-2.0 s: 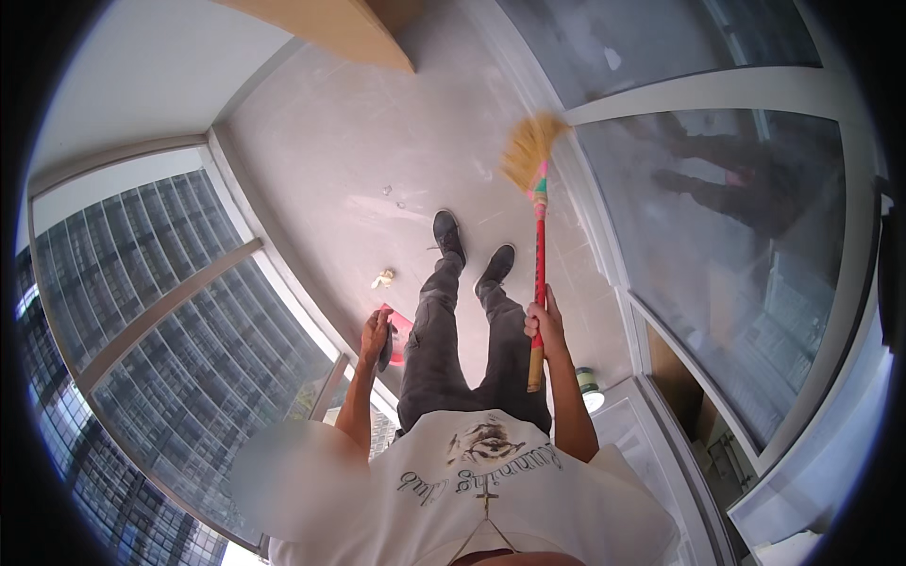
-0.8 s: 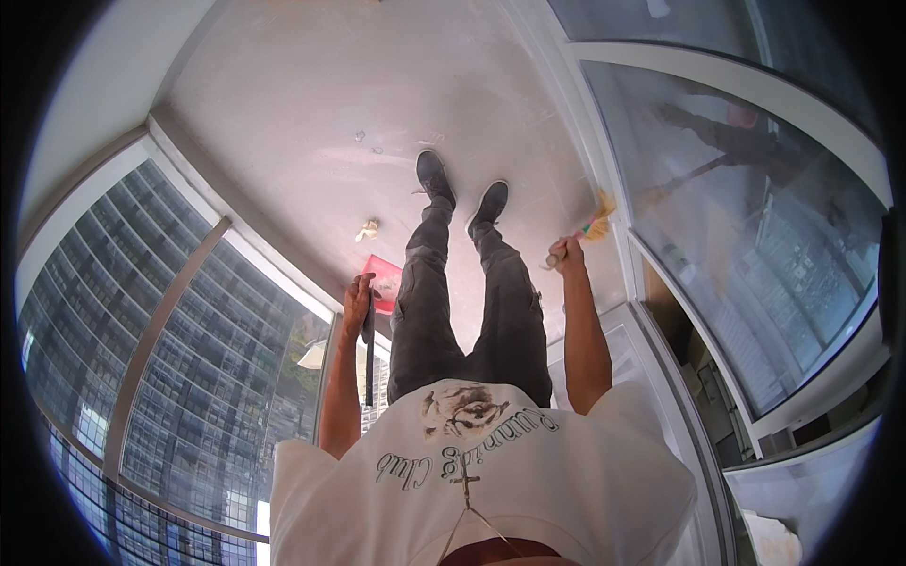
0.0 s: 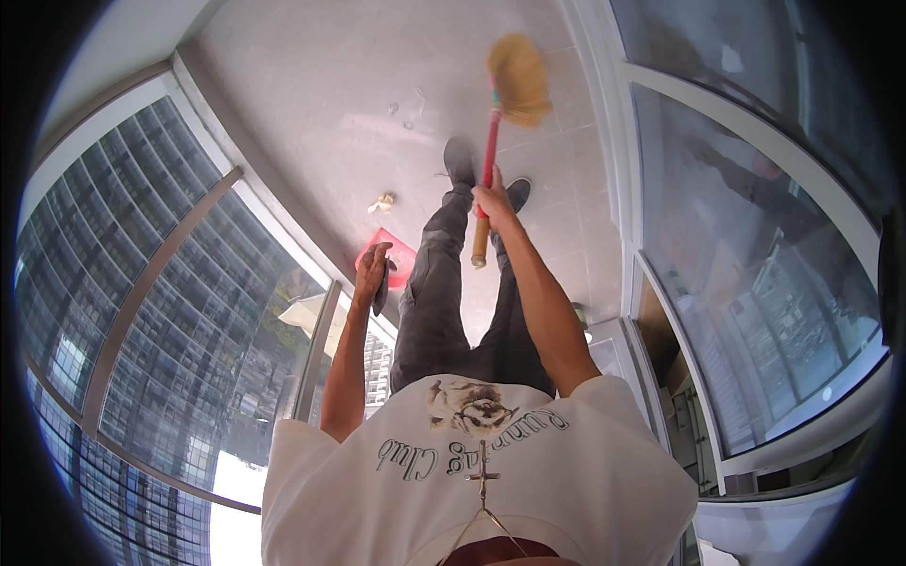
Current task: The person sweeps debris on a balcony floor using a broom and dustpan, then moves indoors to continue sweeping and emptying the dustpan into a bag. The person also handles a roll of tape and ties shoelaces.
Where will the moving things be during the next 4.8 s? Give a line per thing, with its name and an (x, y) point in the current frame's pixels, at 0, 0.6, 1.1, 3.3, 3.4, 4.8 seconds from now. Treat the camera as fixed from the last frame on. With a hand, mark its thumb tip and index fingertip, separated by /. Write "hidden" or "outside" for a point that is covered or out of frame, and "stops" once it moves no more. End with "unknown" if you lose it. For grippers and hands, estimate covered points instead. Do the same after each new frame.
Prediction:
straw broom with red handle: (493, 134) (545, 105) outside outside outside outside
large flattened cardboard box: outside outside outside hidden hidden (157, 22)
dark smartphone: (381, 289) (390, 283) (434, 277) hidden hidden hidden
left hand: (382, 245)/(391, 246) (382, 238)/(393, 238) (412, 234)/(421, 230) unknown
right hand: (473, 192)/(491, 168) (523, 149)/(537, 129) (545, 41)/(557, 16) outside outside outside

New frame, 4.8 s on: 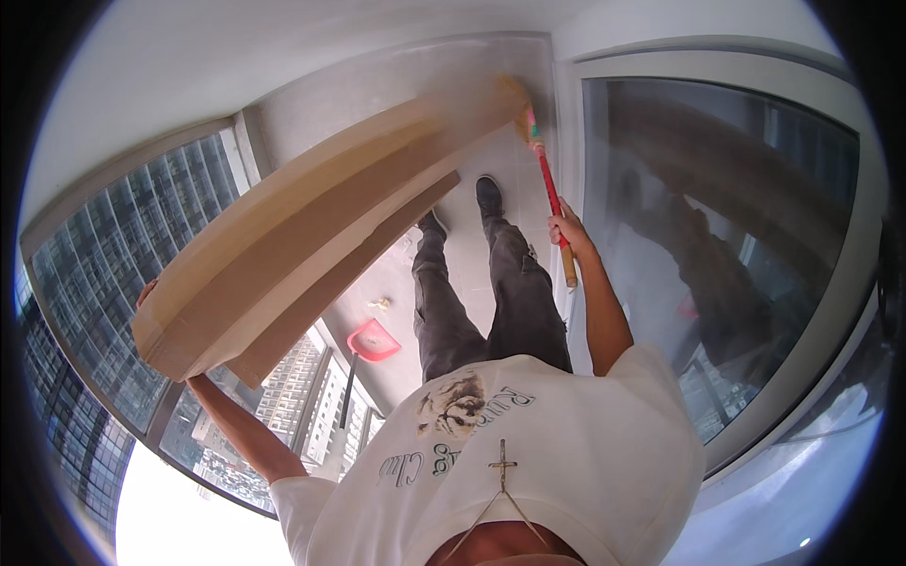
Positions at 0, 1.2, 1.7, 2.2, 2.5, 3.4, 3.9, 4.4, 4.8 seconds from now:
straw broom with red handle: (545, 173) (539, 327) (549, 238) (554, 185) (559, 251) (524, 320) (516, 346) (506, 339) (468, 331)
large flattened cardboard box: (311, 241) (284, 220) (297, 224) (295, 228) (291, 229) (390, 253) (563, 224) (610, 242) (606, 272)
dark smartphone: hidden hidden hidden hidden hidden (375, 388) (599, 359) (468, 357) (445, 387)
left hand: (168, 327)/(162, 320) (114, 267)/(116, 255) (129, 260)/(129, 248) (137, 262)/(136, 253) (142, 256)/(142, 248) (433, 365)/(421, 347) (668, 383)/(683, 354) (552, 373)/(549, 319) (495, 376)/(506, 340)
right hand: (544, 218)/(553, 194) (514, 347)/(525, 337) (520, 320)/(541, 292) (529, 253)/(553, 226) (527, 282)/(552, 264) (498, 344)/(516, 329) (495, 367)/(512, 352) (495, 367)/(499, 351) (473, 369)/(478, 339)

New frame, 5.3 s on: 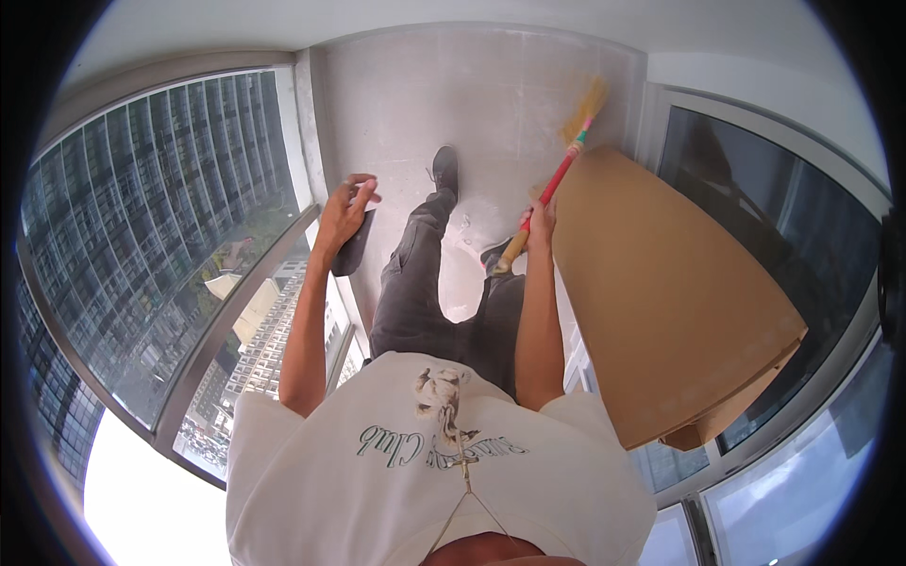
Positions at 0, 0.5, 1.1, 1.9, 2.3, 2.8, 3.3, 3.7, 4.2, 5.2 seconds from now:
straw broom with red handle: (561, 170) (573, 161) (572, 106) (372, 94) (376, 129) (380, 172) (329, 178) (351, 307) (358, 315) (418, 252)
dark smartphone: (354, 245) (341, 282) (391, 360) (433, 409) (442, 401) (470, 409) (492, 403) (498, 397) (412, 394) (382, 397)
left hand: (372, 183)/(373, 183) (351, 234)/(353, 243) (376, 318)/(383, 322) (413, 380)/(424, 380) (423, 373)/(433, 371) (448, 389)/(460, 385) (470, 385)/(483, 379) (474, 381)/(487, 375) (390, 389)/(394, 394) (359, 389)/(362, 387)
right hand: (529, 201)/(548, 191) (548, 204)/(569, 192) (562, 155)/(580, 138) (402, 116)/(392, 90) (414, 140)/(398, 118) (422, 180)/(405, 158) (363, 159)/(335, 161) (387, 327)/(373, 298) (378, 315)/(380, 316) (460, 283)/(449, 257)

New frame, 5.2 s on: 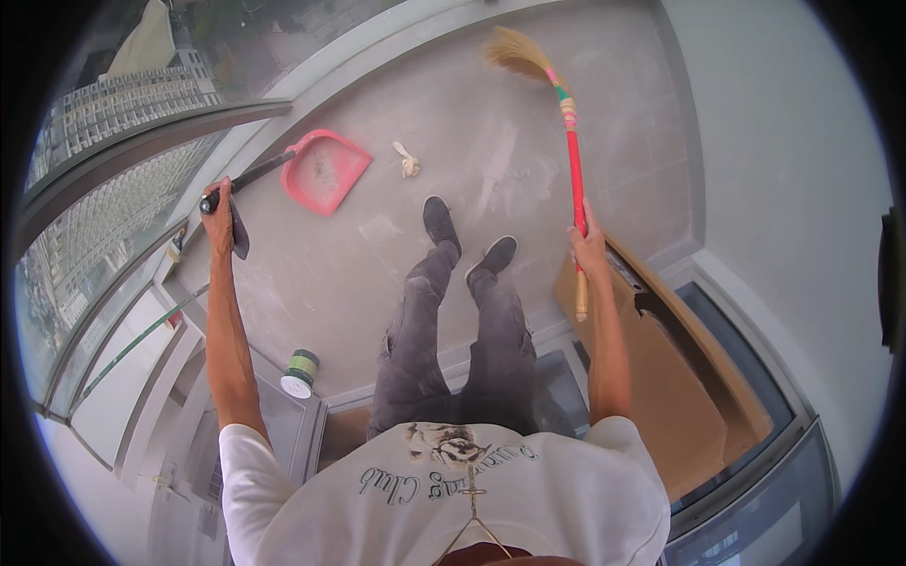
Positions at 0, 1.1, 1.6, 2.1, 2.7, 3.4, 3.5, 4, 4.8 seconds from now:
straw broom with red handle: (573, 153) (512, 269) (457, 241) (367, 300) (325, 284) (322, 236) (321, 215) (415, 171) (503, 143)
pink dustpan with long black handle: (321, 170) (307, 207) (294, 211) (276, 217) (260, 235) (258, 252) (267, 249) (312, 207) (339, 148)
dark smartphone: (239, 232) (228, 307) (222, 305) (206, 317) (201, 336) (221, 348) (227, 346) (243, 291) (295, 199)
left hand: (227, 182)/(226, 187) (206, 269)/(207, 273) (202, 268)/(200, 269) (189, 277)/(189, 279) (180, 303)/(180, 307) (191, 317)/(194, 323) (195, 314)/(198, 320) (217, 251)/(218, 259) (262, 154)/(261, 167)
right hand: (572, 222)/(585, 192) (479, 313)/(504, 291) (438, 260)/(451, 252) (365, 305)/(370, 304) (327, 356)/(347, 322) (342, 282)/(352, 247) (338, 248)/(345, 219) (434, 236)/(442, 201) (521, 201)/(524, 162)

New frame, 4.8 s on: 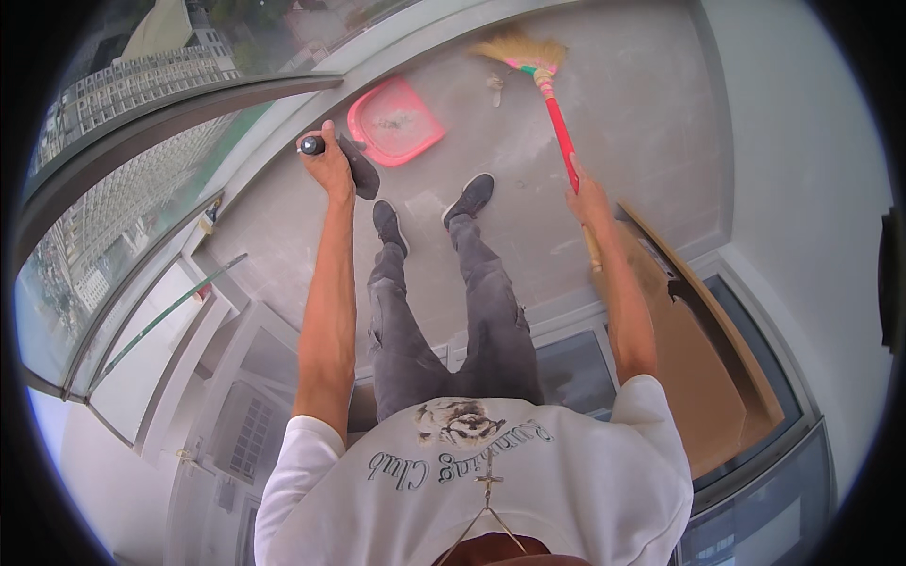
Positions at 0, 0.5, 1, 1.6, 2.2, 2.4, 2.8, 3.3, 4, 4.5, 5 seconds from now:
straw broom with red handle: (561, 130) (509, 136) (589, 145) (572, 239) (538, 198) (518, 170) (450, 210) (420, 189) (392, 212) (415, 214) (468, 311)
pink dustpan with long black handle: (391, 123) (394, 113) (399, 114) (397, 123) (379, 126) (370, 127) (366, 126) (360, 128) (345, 138) (346, 154) (334, 184)
dark smartphone: (361, 170) (388, 171) (381, 182) (377, 189) (359, 198) (357, 207) (351, 206) (342, 203) (307, 225) (291, 227) (258, 232)
left hand: (329, 124)/(326, 137) (372, 117)/(365, 129) (376, 125)/(367, 136) (377, 135)/(367, 145) (361, 146)/(352, 154) (361, 152)/(353, 157) (357, 152)/(349, 159) (349, 150)/(342, 157) (315, 174)/(310, 179) (302, 183)/(297, 183) (270, 190)/(271, 185)
right hand: (574, 185)/(579, 149) (527, 192)/(531, 156) (566, 183)/(584, 166) (540, 266)/(558, 255) (505, 237)/(533, 221) (482, 196)/(509, 184) (430, 280)/(455, 250) (422, 239)/(437, 210) (386, 283)/(402, 255) (388, 254)/(411, 239) (426, 333)/(451, 327)

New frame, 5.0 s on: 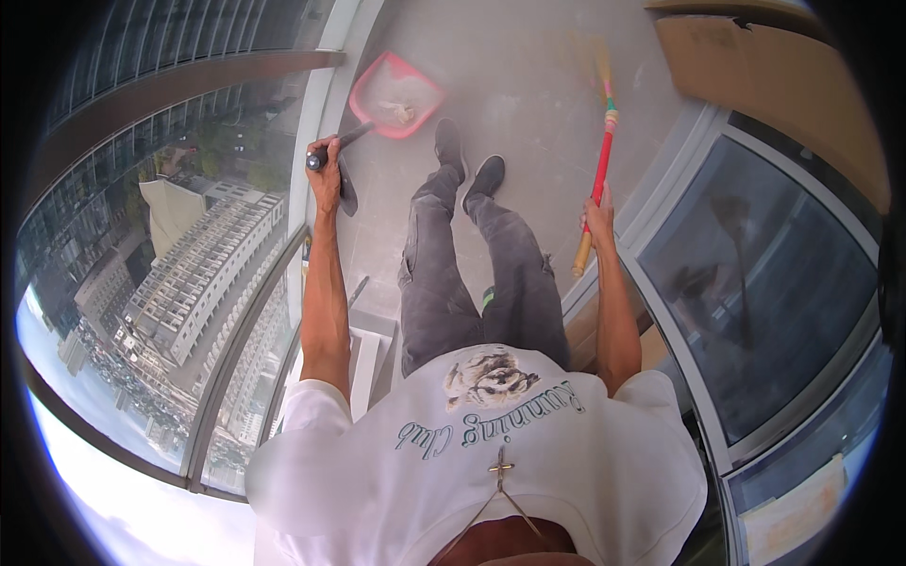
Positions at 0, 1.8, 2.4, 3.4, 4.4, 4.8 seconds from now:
straw broom with red handle: (604, 153) (603, 200) (536, 51) outside outside hidden
pink dustpan with long black handle: (394, 99) (381, 153) (427, 70) outside outside outside
dark smartphone: (347, 191) (347, 240) (386, 165) (417, 67) outside outside
left hand: (335, 141)/(334, 141) (330, 196)/(331, 197) (363, 123)/(360, 124) (385, 33)/(387, 40) outside outside
right hand: (582, 201)/(601, 183) (579, 243)/(594, 226) (563, 94)/(560, 77) outside outside unknown

